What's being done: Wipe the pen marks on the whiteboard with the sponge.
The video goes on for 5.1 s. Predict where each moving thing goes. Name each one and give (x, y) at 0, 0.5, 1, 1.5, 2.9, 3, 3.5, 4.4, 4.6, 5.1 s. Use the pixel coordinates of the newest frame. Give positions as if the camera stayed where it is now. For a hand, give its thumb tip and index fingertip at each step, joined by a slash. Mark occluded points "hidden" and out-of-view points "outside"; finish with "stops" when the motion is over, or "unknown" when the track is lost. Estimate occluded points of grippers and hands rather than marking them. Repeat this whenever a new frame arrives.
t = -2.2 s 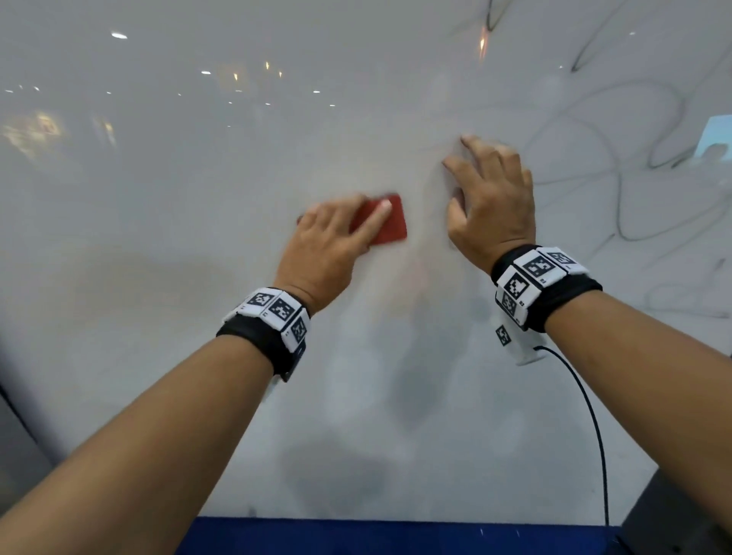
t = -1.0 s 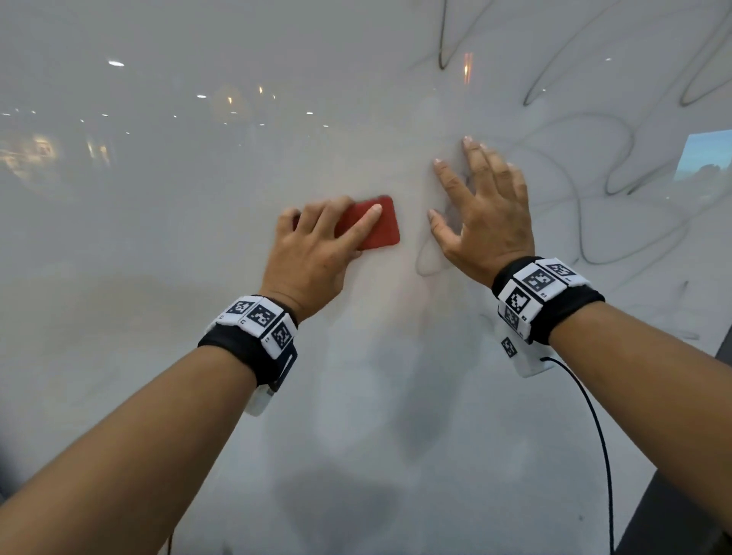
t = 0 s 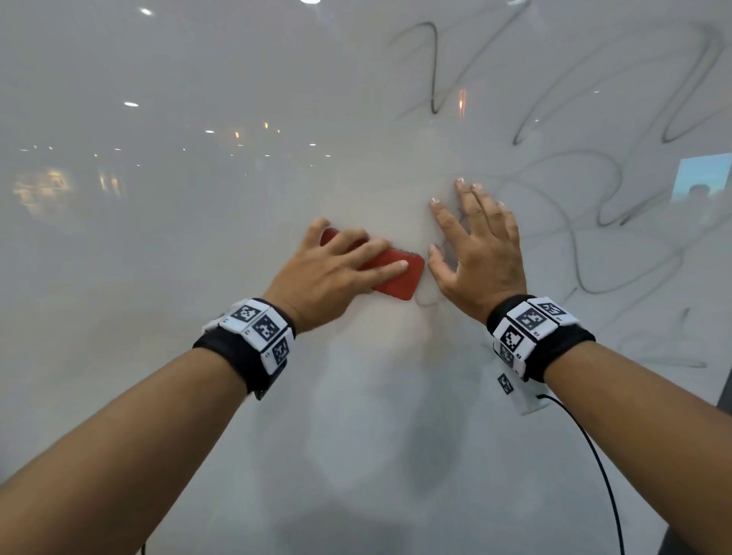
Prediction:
red sponge eraser: (375, 264) (378, 286) (373, 291) (382, 309) (440, 351) (425, 356) (444, 367) (484, 379) (492, 382) (505, 381)
left hand: (368, 274)/(399, 258) (362, 296)/(395, 278) (356, 300)/(337, 237) (349, 296)/(336, 249) (363, 298)/(332, 262) (363, 299)/(331, 263) (374, 317)/(334, 284) (386, 329)/(338, 301) (388, 332)/(341, 306) (398, 340)/(350, 319)
right hand: (436, 245)/(441, 199) (444, 246)/(442, 204) (371, 321)/(389, 288) (369, 340)/(387, 301) (415, 357)/(451, 339) (400, 363)/(433, 342) (423, 376)/(451, 356) (453, 383)/(484, 367) (464, 387)/(493, 370) (476, 385)/(506, 368)

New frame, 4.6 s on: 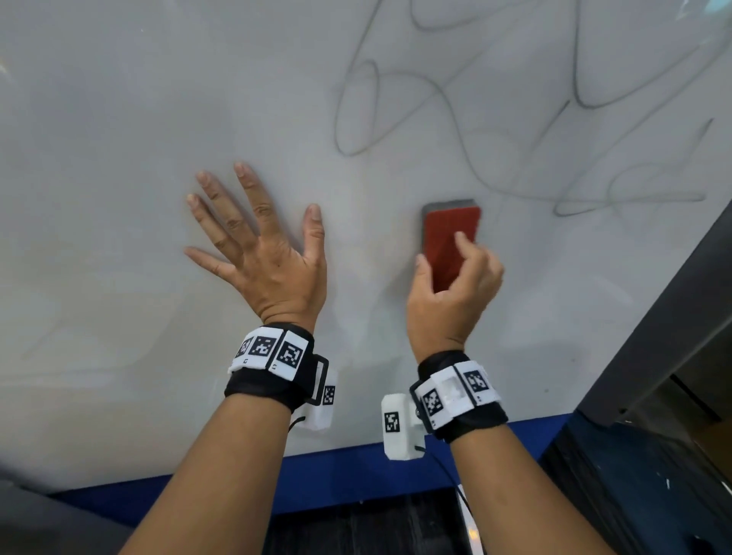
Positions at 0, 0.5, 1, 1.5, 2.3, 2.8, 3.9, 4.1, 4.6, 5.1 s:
red sponge eraser: (450, 249) (464, 247) (469, 247) (522, 242) (550, 244) (546, 242) (629, 251) (615, 253) (673, 241) (657, 234)
left hand: (310, 202)/(236, 171) (325, 211)/(253, 189) (391, 212)/(290, 198) (436, 225)/(339, 201) (456, 229)/(397, 189) (473, 228)/(413, 190) (506, 233)/(468, 190) (509, 234)/(474, 190) (514, 234)/(484, 191) (516, 242)/(496, 191)
right hand: (416, 259)/(451, 235) (430, 255)/(466, 231) (451, 264)/(475, 233) (491, 254)/(531, 228) (514, 251)/(572, 217) (524, 259)/(566, 219) (596, 260)/(649, 227) (583, 262)/(635, 228) (638, 245)/(698, 219) (616, 244)/(674, 209)

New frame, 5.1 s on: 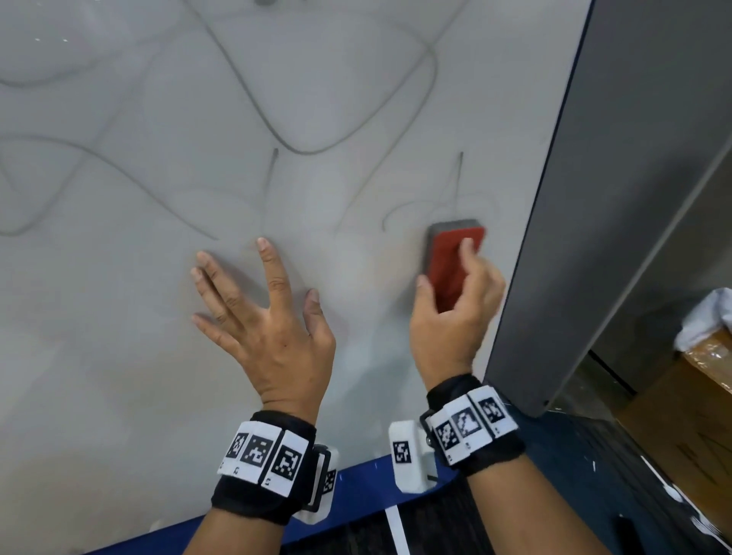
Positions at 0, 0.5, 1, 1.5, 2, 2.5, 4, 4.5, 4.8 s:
red sponge eraser: (453, 268) (468, 261) (457, 259) (359, 279) (391, 266) (220, 292) outside (28, 262) (81, 257)
left hand: (310, 290)/(259, 242) (311, 289)/(261, 244) (313, 293)/(263, 248) (304, 310)/(248, 254) (270, 317)/(192, 259) (216, 314)/(170, 256) (49, 297)/outside (85, 285)/outside (129, 290)/(22, 241)
right hand: (421, 280)/(462, 241) (435, 274)/(479, 237) (422, 267)/(472, 238) (337, 293)/(367, 251) (359, 276)/(400, 242) (255, 303)/(236, 265) (251, 307)/(287, 247) (261, 310)/(285, 248) (301, 287)/(339, 234)

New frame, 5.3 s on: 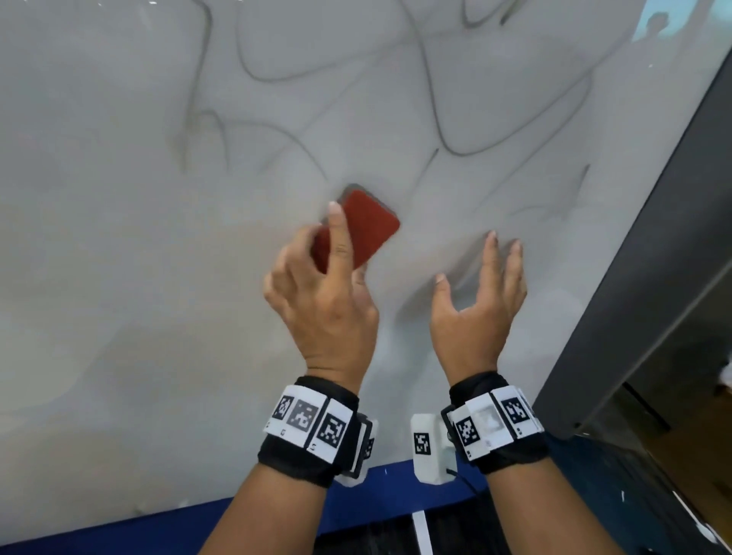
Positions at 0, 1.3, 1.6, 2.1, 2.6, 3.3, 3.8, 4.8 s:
red sponge eraser: (356, 233) (407, 249) (397, 256) (455, 244) (435, 259) (500, 242) (524, 243) (514, 251)
left hand: (355, 268)/(325, 209) (370, 283)/(333, 217) (352, 282)/(327, 227) (349, 286)/(328, 224) (371, 270)/(335, 210) (394, 260)/(336, 213) (403, 255)/(333, 215) (402, 254)/(335, 217)
right hand: (442, 276)/(493, 234) (408, 286)/(449, 251) (381, 289)/(431, 246) (417, 267)/(479, 241) (400, 271)/(446, 232) (464, 254)/(512, 218) (495, 258)/(535, 220) (488, 267)/(530, 225)

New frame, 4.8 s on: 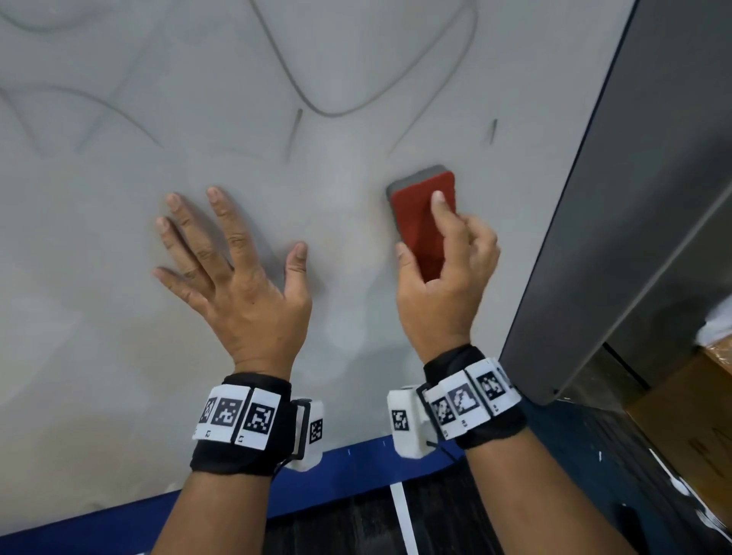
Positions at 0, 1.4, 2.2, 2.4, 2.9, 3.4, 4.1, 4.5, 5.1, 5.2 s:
red sponge eraser: (428, 228) (300, 224) (186, 248) (256, 231) (176, 221) (53, 237) outside outside outside outside
left hand: (300, 238)/(209, 200) (235, 256)/(125, 196) (133, 262)/(5, 205) (101, 272)/outside (68, 282)/outside (70, 280)/outside outside (39, 267)/outside outside outside
right hand: (403, 246)/(441, 196) (275, 242)/(308, 187) (164, 266)/(187, 211) (227, 243)/(261, 197) (140, 235)/(177, 187) (59, 262)/(34, 200) outside (84, 238)/(29, 199) (105, 243)/(156, 174) (108, 244)/(159, 176)

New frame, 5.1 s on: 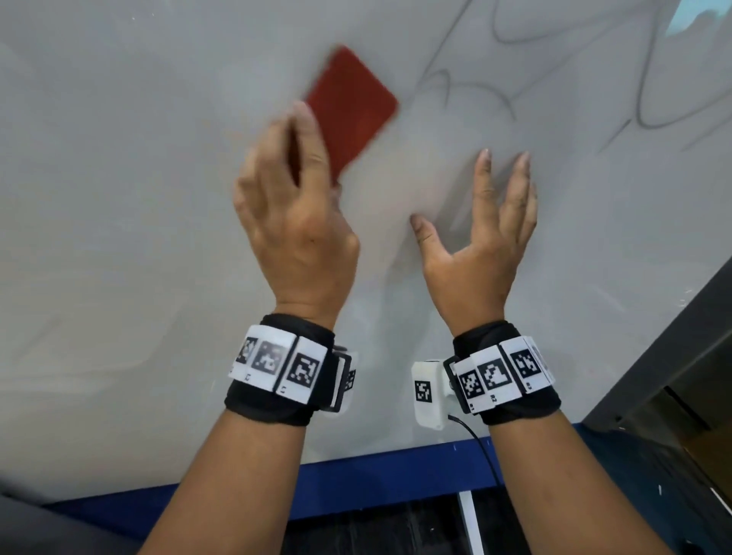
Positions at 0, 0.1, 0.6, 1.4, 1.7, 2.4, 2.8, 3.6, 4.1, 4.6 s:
red sponge eraser: (337, 119) (289, 92) (422, 151) (410, 109) (416, 124) (413, 136) (419, 121) (389, 50) (439, 84) (475, 107)
left hand: (326, 189)/(287, 117) (306, 176)/(243, 99) (385, 203)/(391, 123) (383, 179)/(364, 98) (380, 186)/(376, 106) (363, 184)/(380, 101) (375, 177)/(386, 85) (369, 142)/(350, 29) (405, 163)/(400, 56) (432, 168)/(455, 66)
right hand: (420, 213)/(486, 161) (420, 215)/(485, 162) (424, 220)/(513, 154) (460, 209)/(532, 115) (461, 208)/(531, 117) (458, 192)/(532, 70) (461, 195)/(532, 75) (469, 201)/(547, 85) (470, 201)/(557, 86) (481, 151)/outside

